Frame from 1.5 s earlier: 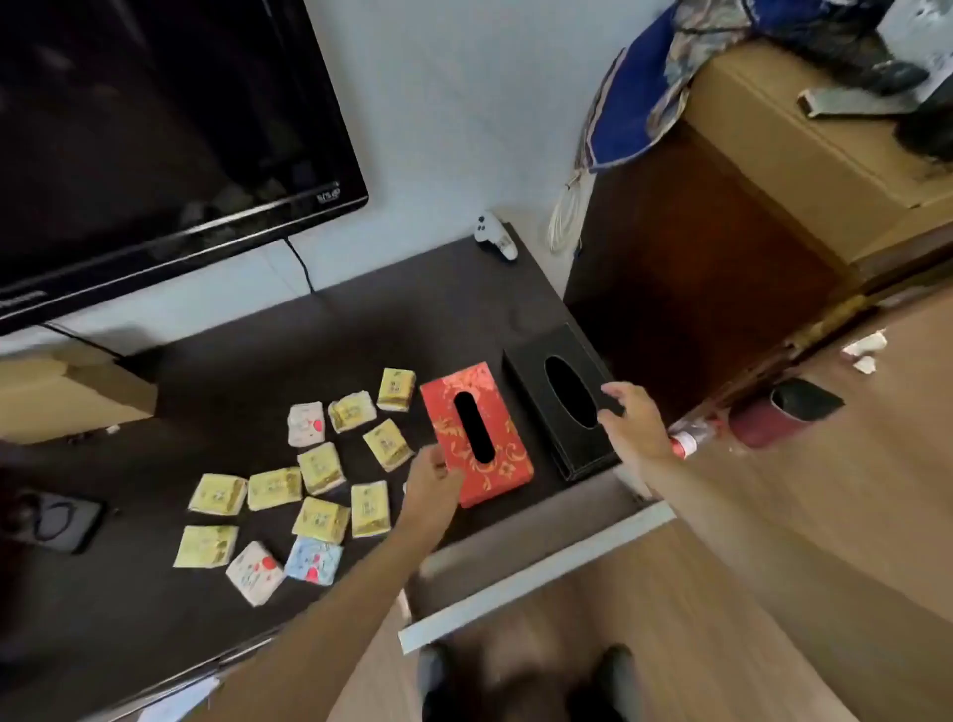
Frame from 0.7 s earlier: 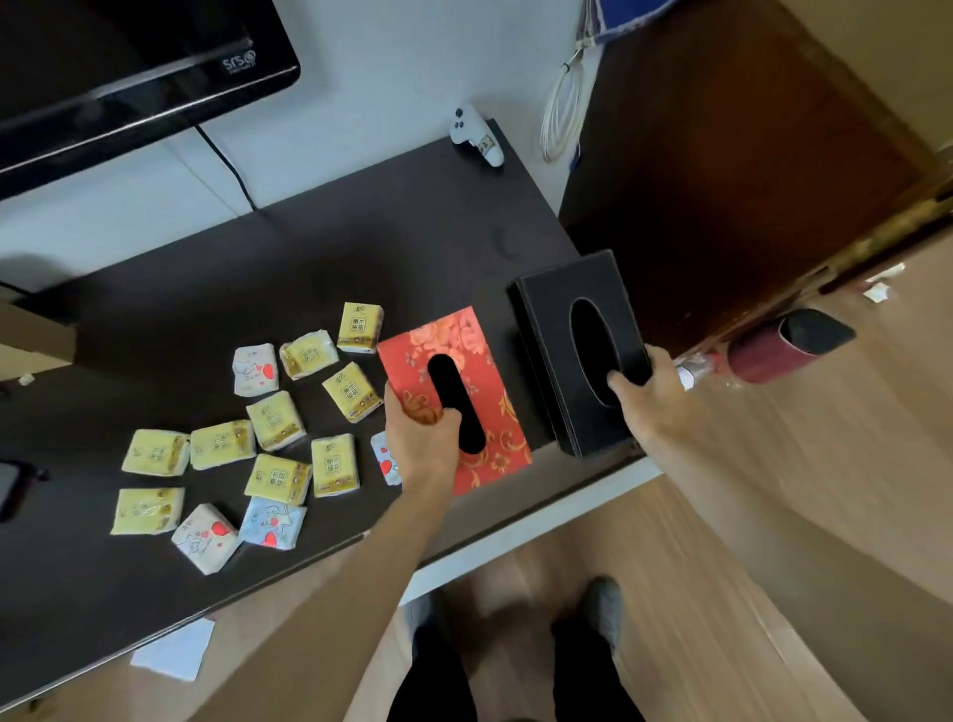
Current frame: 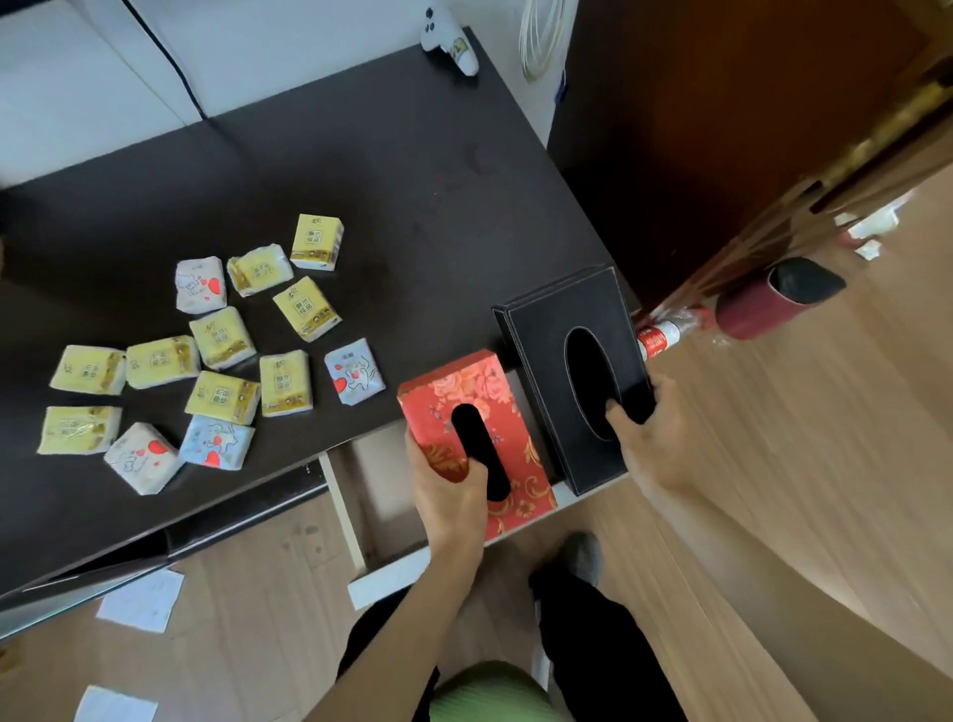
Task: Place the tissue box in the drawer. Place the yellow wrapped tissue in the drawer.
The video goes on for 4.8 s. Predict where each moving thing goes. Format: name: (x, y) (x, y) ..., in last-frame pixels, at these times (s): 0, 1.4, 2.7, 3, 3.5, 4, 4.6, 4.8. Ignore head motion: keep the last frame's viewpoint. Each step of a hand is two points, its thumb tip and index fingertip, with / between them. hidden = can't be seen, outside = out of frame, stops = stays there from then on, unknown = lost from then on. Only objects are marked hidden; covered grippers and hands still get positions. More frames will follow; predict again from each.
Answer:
red patterned tissue box: (478, 447) (526, 489) (553, 493) (550, 497) (544, 486) stops
black tissue box: (581, 378) (601, 450) (619, 466) (621, 473) (577, 470) stops
yellow tissue pack: (222, 397) (222, 397) (222, 397) (222, 397) (222, 397) (222, 397) (225, 396) (295, 456)
yellow tissue pack: (284, 383) (284, 383) (284, 383) (284, 383) (284, 383) (284, 383) (289, 387) (363, 444)
left hand: (479, 452)/(433, 415) (512, 462)/(516, 432) (525, 457)/(522, 445) (530, 474)/(527, 457) (382, 462)/(392, 451) (217, 375)/(202, 370) (242, 390)/(196, 360) (310, 451)/(279, 418)
right hand: (609, 403)/(633, 380) (600, 454)/(625, 395) (628, 485)/(636, 421) (623, 465)/(633, 429) (464, 430)/(455, 431) (277, 365)/(277, 354) (286, 394)/(274, 351) (359, 448)/(351, 414)

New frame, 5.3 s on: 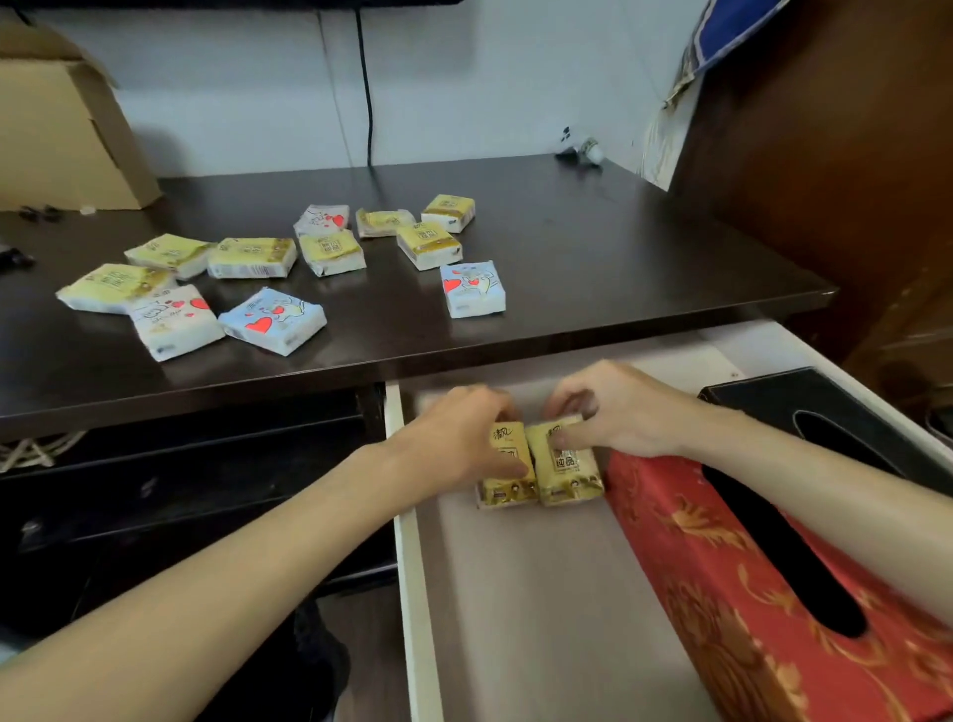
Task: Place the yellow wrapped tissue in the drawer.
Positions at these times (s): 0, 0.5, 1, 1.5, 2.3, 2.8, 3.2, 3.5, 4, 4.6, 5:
yellow tissue pack: (328, 248) (328, 248) (328, 248) (328, 248) (361, 262) (426, 297) (427, 323) (525, 415) (538, 571) (534, 575) (542, 548)
yellow tissue pack: (429, 244) (429, 244) (429, 244) (429, 244) (420, 213) (549, 291) (548, 294) (599, 403) (604, 529) (604, 548) (597, 528)
left hand: (526, 471)/(516, 423) (517, 497)/(498, 440) (521, 503)/(503, 431) (400, 256)/(409, 267) (379, 268)/(357, 235) (450, 318)/(430, 268) (445, 353)/(441, 295) (550, 464)/(538, 378) (574, 625)/(544, 515) (522, 622)/(525, 549) (541, 593)/(536, 534)
right hand: (545, 440)/(542, 419) (583, 504)/(543, 437) (573, 504)/(531, 413) (503, 271)/(485, 265) (416, 237)/(431, 173) (542, 313)/(547, 254) (547, 327)/(537, 266) (589, 464)/(568, 361) (604, 597)/(577, 485) (596, 591)/(575, 499) (588, 566)/(570, 486)

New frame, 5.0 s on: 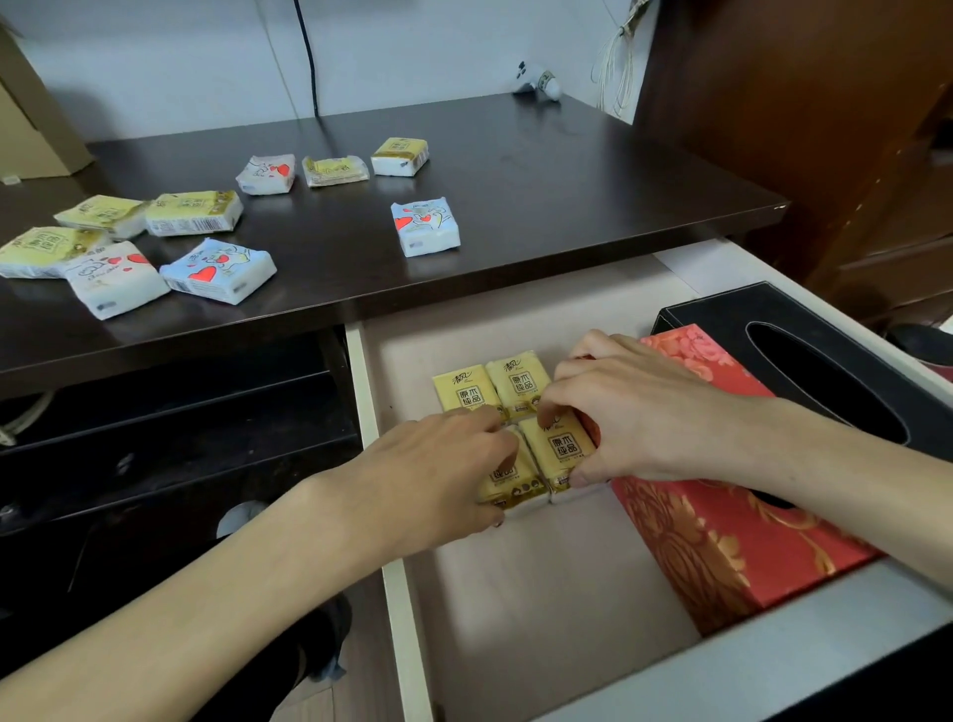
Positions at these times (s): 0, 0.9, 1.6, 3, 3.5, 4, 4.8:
yellow tissue pack: (194, 211) (194, 211) (219, 209) (539, 565) (549, 607) (552, 587) (542, 566)
yellow tissue pack: (399, 155) (399, 155) (392, 153) hidden hidden (607, 535) (607, 533)
left hand: (510, 509)/(503, 458) (323, 187)/(322, 193) (256, 208)/(217, 192) (575, 636)/(544, 534) (586, 620)/(554, 542) (543, 571)/(507, 485) (530, 487)/(515, 433)
right hand: (554, 481)/(535, 411) (423, 141)/(412, 145) (385, 175)/(404, 136) unknown

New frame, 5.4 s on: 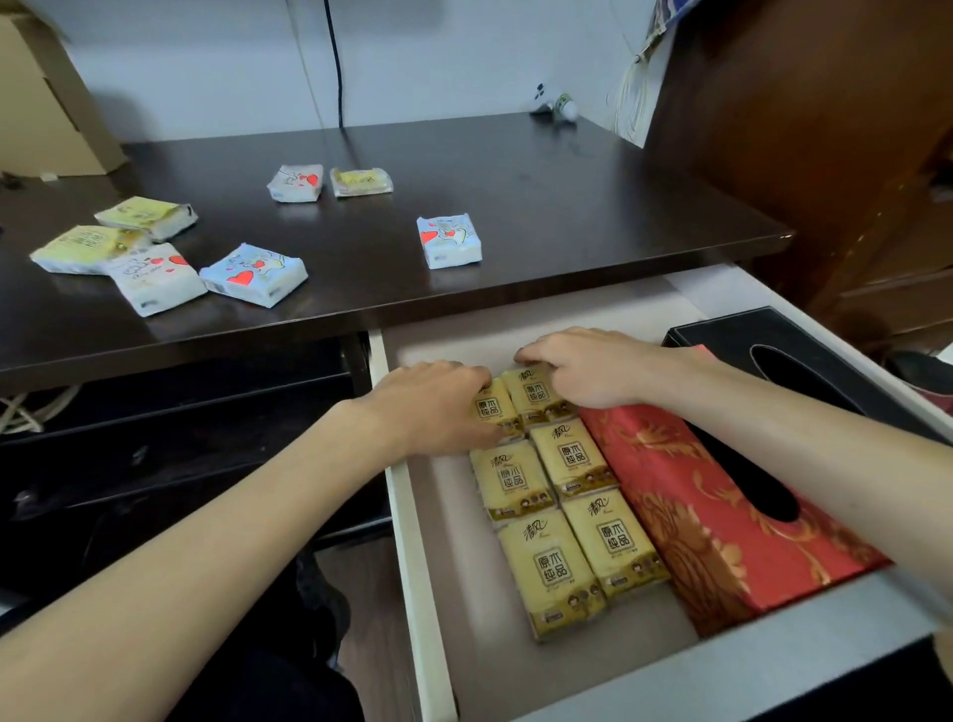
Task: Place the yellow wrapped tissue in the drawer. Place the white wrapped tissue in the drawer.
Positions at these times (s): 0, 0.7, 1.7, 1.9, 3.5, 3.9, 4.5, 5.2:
yellow tissue pack: (491, 408) (506, 438) (499, 434) stops
yellow tissue pack: (538, 393) (557, 427) (552, 420) stops
white tissue pack with hearts: (156, 278) (156, 278) (156, 278) (154, 272) (310, 212) (525, 503) (572, 607) (569, 598)
white tissue pack with hearts: (296, 183) (296, 183) (296, 183) (296, 183) (385, 187) (475, 321) (653, 589) (643, 572)
left hand: (510, 432)/(483, 405) (519, 456)/(497, 425) (134, 284)/(131, 262) (168, 310)/(139, 261) (335, 252)/(311, 155) (549, 573)/(556, 426) (585, 614)/(592, 515) (484, 382)/(478, 379)
right hand: (562, 371)/(518, 367) (576, 392)/(537, 403) (248, 244)/(257, 222) (228, 306)/(232, 237) (373, 238)/(376, 177) unknown

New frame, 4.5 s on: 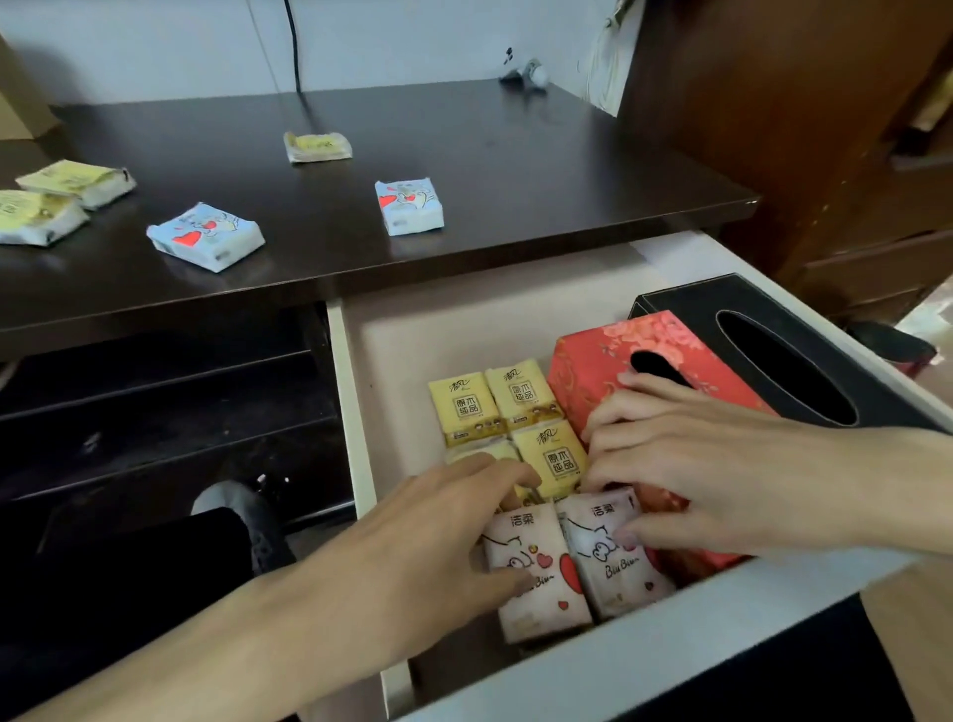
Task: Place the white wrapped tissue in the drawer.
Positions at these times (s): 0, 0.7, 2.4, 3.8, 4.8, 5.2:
blue cartoon tissue pack: (205, 237) (205, 237) (500, 462) (497, 471) stops
blue cartoon tissue pack: (410, 205) (410, 205) (557, 444) (566, 452) stops
yellow tissue pack: (33, 216) (33, 216) (33, 216) (33, 216) (115, 225) (218, 230)
yellow tissue pack: (76, 183) (76, 183) (76, 183) (76, 183) (175, 198) (272, 212)
left hand: (546, 578)/(554, 480) (436, 343)/(434, 343) (537, 502)/(524, 367) (234, 260)/(244, 258) (113, 261)/(92, 190) (221, 267)/(215, 188)
right hand: (609, 531)/(568, 496) (516, 305)/(503, 322) (560, 427)/(536, 386) (333, 201)/(308, 190) (193, 218)/(179, 206) (273, 237)/(264, 190)

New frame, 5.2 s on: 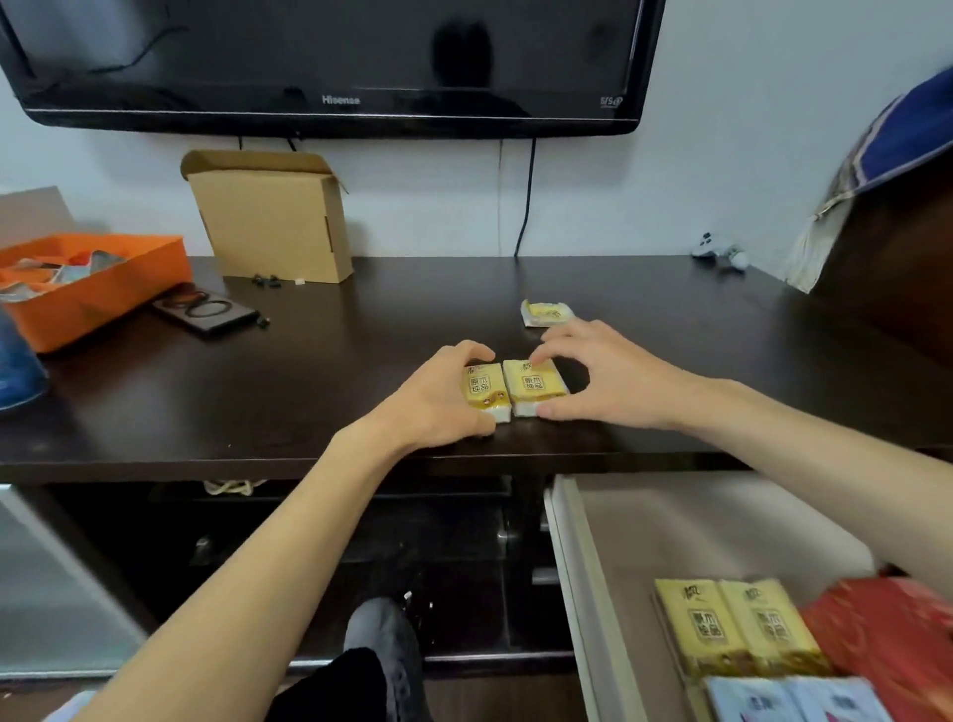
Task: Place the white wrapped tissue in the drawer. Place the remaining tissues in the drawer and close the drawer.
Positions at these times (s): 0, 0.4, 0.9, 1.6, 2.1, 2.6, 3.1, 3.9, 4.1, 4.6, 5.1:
yellow tissue pack: (485, 390) (518, 398) (712, 548) (714, 603) (707, 611) (716, 622) stops
yellow tissue pack: (535, 384) (581, 390) (805, 560) (782, 622) (788, 624) (789, 619) (789, 619) (789, 619) (789, 619) (789, 619) hidden
thin yellow tissue pack: (546, 313) (546, 313) (546, 313) (546, 313) (546, 313) (546, 313) (544, 314) (705, 452) (818, 645) (777, 582) (759, 604)
left hand: (490, 427)/(492, 357) (540, 430)/(523, 363) (759, 612)/(730, 510) (747, 656)/(736, 554) (720, 595)/(702, 554) (735, 594)/(709, 552) (548, 376)/(539, 386) (679, 444)/(672, 448) (761, 568)/(749, 577) (734, 638)/(714, 585) (728, 638)/(706, 581)
right hand: (537, 409)/(529, 364) (581, 426)/(572, 346) (811, 612)/(759, 498) (801, 604)/(745, 560) (799, 582)/(751, 561) (792, 525)/(750, 517) (558, 305)/(558, 310) (746, 496)/(764, 499) outside (851, 641)/(863, 650) (854, 659)/(830, 670)

